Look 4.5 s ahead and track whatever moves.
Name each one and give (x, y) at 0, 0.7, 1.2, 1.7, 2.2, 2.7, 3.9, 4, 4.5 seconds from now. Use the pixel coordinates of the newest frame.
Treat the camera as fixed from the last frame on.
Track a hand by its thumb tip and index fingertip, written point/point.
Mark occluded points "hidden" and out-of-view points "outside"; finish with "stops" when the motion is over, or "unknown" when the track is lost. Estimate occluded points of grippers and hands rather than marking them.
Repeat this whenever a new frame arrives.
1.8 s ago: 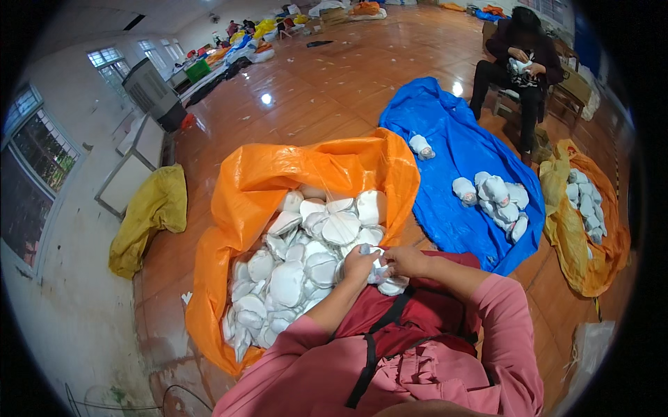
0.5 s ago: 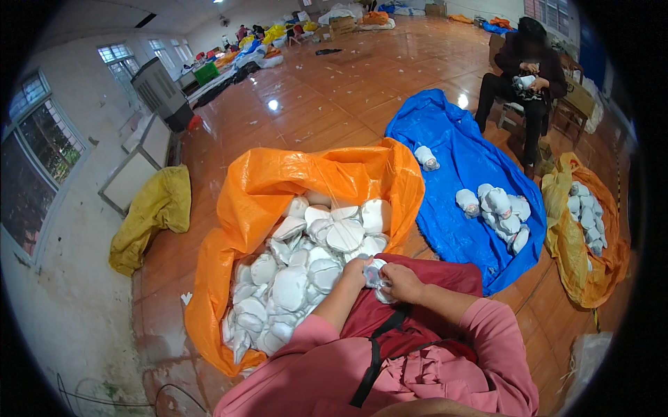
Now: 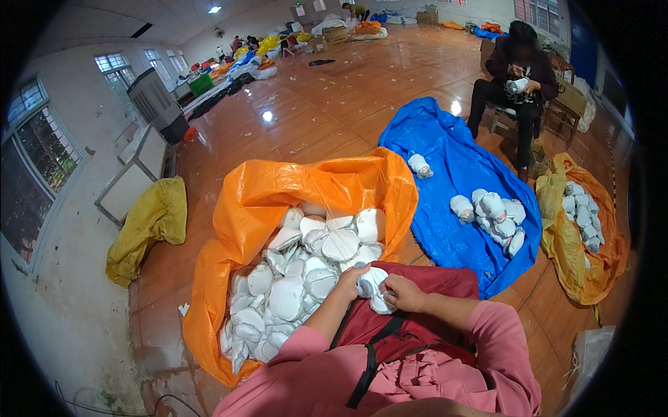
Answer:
white and grey plush doll cover: (375, 288) (363, 315) (363, 297) (366, 297) (360, 302) (357, 300) (361, 302) (361, 301) (371, 304)
left hand: (368, 265)/(370, 266) (370, 292)/(374, 294) (364, 278)/(365, 274) (363, 276)/(363, 271) (359, 280)/(360, 273) (355, 278)/(355, 274) (365, 282)/(367, 278) (363, 288)/(366, 277) (374, 295)/(369, 281)
right hand: (386, 297)/(385, 290) (377, 311)/(373, 309) (372, 301)/(372, 288) (367, 283)/(363, 281) (362, 289)/(361, 278) (361, 294)/(360, 280) (370, 315)/(372, 299) (373, 315)/(374, 300) (381, 312)/(379, 301)

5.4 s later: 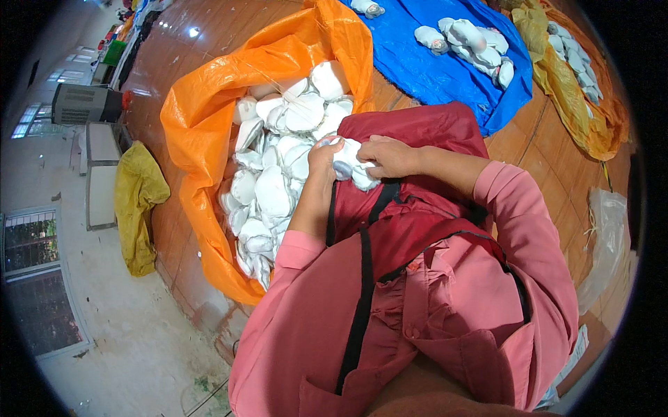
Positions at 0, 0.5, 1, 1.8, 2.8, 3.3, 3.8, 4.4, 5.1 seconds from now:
white and grey plush doll cover: (353, 164) (353, 154) (352, 149) (364, 158) (356, 166) (355, 167) (366, 186) (369, 175) (358, 180)
left hand: (343, 140)/(338, 135) (332, 137)/(339, 138) (324, 140)/(331, 137) (375, 181)/(345, 147) (360, 181)/(347, 134) (364, 179)/(347, 137) (372, 185)/(356, 155) (378, 178)/(354, 152) (352, 192)/(346, 151)
right hand: (371, 176)/(369, 162) (364, 151)/(374, 143) (365, 141)/(372, 137) (364, 158)/(359, 168) (369, 165)/(368, 152) (367, 162)/(367, 154) (371, 168)/(367, 164) (382, 150)/(369, 145) (380, 171)/(366, 158)

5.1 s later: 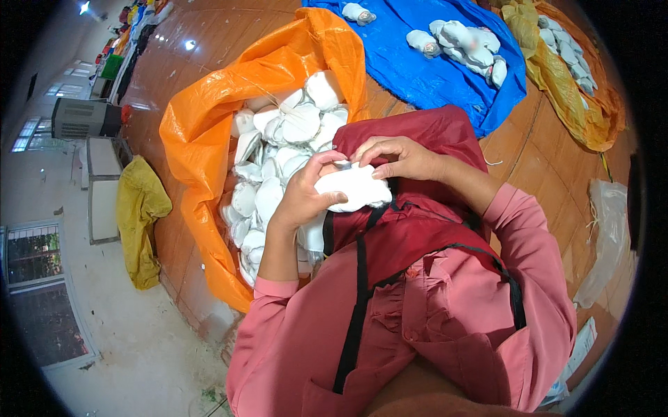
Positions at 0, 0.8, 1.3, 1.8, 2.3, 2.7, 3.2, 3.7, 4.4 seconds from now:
white and grey plush doll cover: (354, 189) (358, 185) (344, 173) (347, 174) (351, 163) (350, 163) (354, 165) (356, 174) (362, 167)
left hand: (349, 200)/(342, 161) (332, 145)/(335, 146) (317, 141)/(322, 146) (329, 139)/(329, 147) (346, 151)/(336, 134) (355, 168)/(336, 139) (361, 176)/(341, 140) (363, 185)/(346, 144) (351, 168)/(339, 149)
right hand: (376, 179)/(361, 166) (362, 176)/(358, 168) (353, 187)/(351, 167) (355, 185)/(356, 162) (366, 153)/(365, 138) (369, 150)/(364, 135) (371, 153)/(366, 138) (373, 169)/(376, 152) (389, 158)/(391, 154)

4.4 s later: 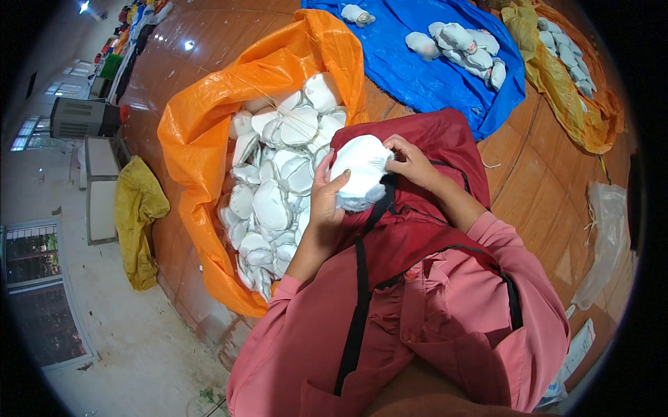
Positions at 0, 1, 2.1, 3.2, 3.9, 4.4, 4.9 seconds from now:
white and grey plush doll cover: (359, 171) (387, 167) (365, 161) (378, 179) (367, 158) stops
left hand: (349, 172)/(336, 152) (373, 190)/(358, 159) (372, 163)/(350, 140) (368, 179)/(377, 158) (375, 176)/(353, 147) (359, 166)/(348, 143) (355, 163)/(338, 150)
right hand: (386, 162)/(389, 157) (393, 149)/(384, 141) (384, 148)/(377, 150) (375, 163)/(378, 157) (392, 137)/(382, 139) (378, 164)/(379, 143) (382, 152)/(375, 145)

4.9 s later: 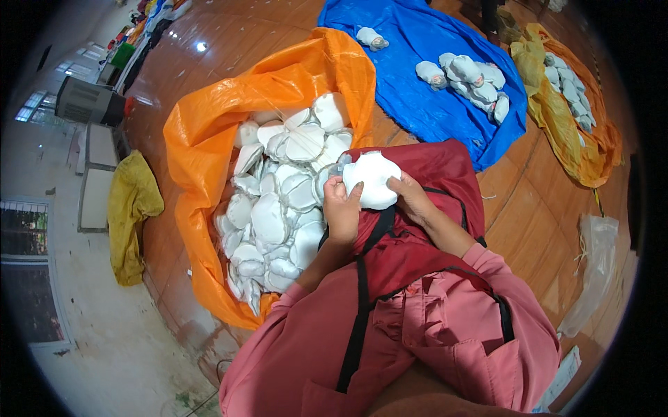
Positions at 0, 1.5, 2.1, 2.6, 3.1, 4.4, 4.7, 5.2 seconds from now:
white and grey plush doll cover: (371, 179) (369, 185) (374, 190) (352, 185) (360, 174) (386, 176) (444, 55) (415, 37)
left hand: (359, 185)/(343, 171) (365, 186)/(355, 173) (365, 191)/(364, 174) (342, 178)/(332, 165) (328, 173)/(337, 164) (298, 195)/(302, 190) (306, 193)/(309, 189) (282, 126)/(280, 131)
right hand: (386, 177)/(379, 169) (377, 200)/(372, 182) (378, 199)/(370, 185) (370, 194)/(364, 181) (361, 191)/(361, 185) (384, 150)/(382, 154) (453, 82)/(451, 81) (455, 111)/(456, 109)

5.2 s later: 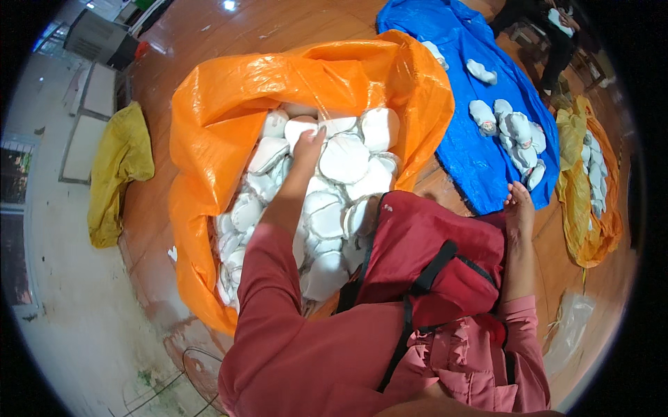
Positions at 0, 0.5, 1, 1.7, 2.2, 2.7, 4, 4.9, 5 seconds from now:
large orange sack of white fabric pieces: (301, 175) (304, 163) (293, 181) (276, 204) (289, 201) (272, 206) (279, 207) (275, 211) (275, 211)
left hand: (322, 130)/(316, 133) (311, 101)/(302, 103) (177, 96)/(180, 106) (109, 135)/(128, 122) (191, 77)/(208, 74) (350, 228)/(344, 199) (334, 278)/(332, 263) (346, 291)/(341, 281) (353, 285)/(345, 280)
right hand: (514, 186)/(514, 182) (510, 192)/(510, 189) (496, 182)/(494, 179) (506, 180)/(503, 174) (498, 179)/(497, 173) (494, 177)/(490, 171) (496, 177)/(493, 173) (492, 177)/(488, 174) (489, 178)/(485, 174)

